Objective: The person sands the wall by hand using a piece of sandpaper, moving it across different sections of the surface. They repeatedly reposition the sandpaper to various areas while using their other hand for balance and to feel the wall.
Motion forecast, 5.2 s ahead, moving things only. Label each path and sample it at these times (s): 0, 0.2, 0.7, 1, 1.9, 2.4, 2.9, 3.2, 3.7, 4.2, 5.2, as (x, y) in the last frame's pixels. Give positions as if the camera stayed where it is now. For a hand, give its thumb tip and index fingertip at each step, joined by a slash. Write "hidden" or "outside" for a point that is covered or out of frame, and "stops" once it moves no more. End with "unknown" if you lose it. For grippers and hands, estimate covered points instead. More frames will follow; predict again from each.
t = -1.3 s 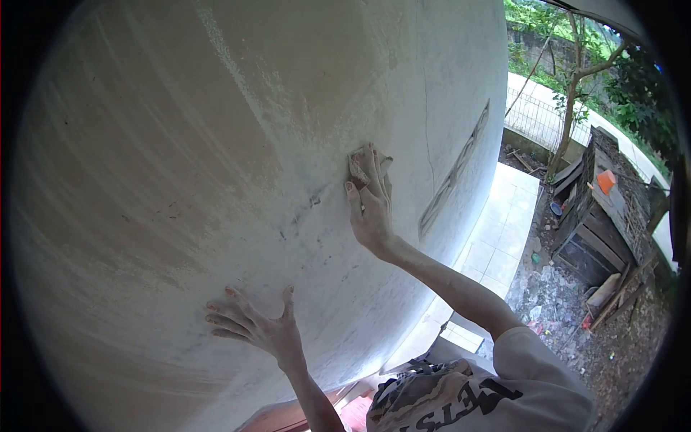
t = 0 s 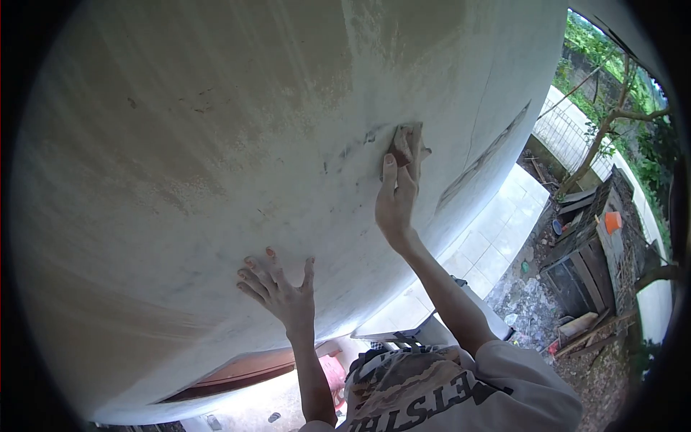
folded piece of sandpaper: (407, 147) (374, 186) (338, 223) (332, 170) (280, 234) (255, 204) (287, 217) (300, 235) (229, 250) (182, 275) (213, 277)
left hand: (309, 261)/(267, 249) (308, 263)/(267, 250) (305, 263)/(268, 251) (302, 272)/(267, 254) (315, 253)/(289, 229) (282, 212)/(272, 183) (297, 232)/(308, 201) (308, 245)/(316, 221) (251, 254)/(236, 229) (209, 275)/(187, 252) (237, 272)/(219, 256)
right hand: (383, 163)/(395, 137) (352, 201)/(359, 175) (320, 239)/(318, 216) (302, 198)/(301, 170) (304, 263)/(292, 250) (342, 233)/(349, 205) (352, 245)/(354, 219) (352, 247)/(355, 220) (347, 252)/(352, 221) (343, 253)/(350, 223) (340, 251)/(349, 221)

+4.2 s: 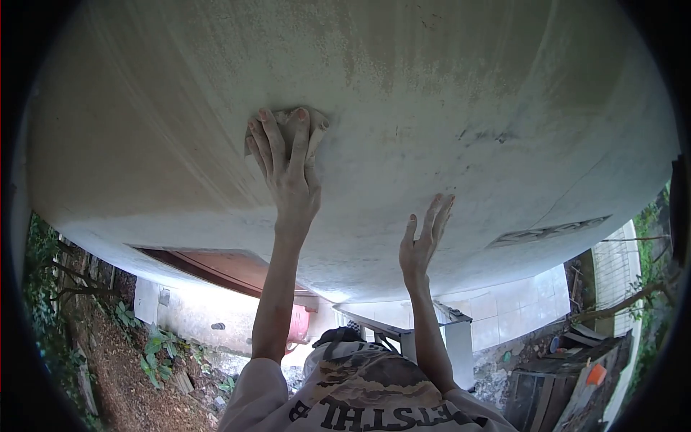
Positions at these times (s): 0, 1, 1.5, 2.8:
folded piece of sandpaper: (286, 133) (305, 156) (307, 158) (338, 202)
left hand: (307, 150)/(311, 116) (327, 167)/(326, 142) (323, 171)/(326, 145) (345, 215)/(360, 200)

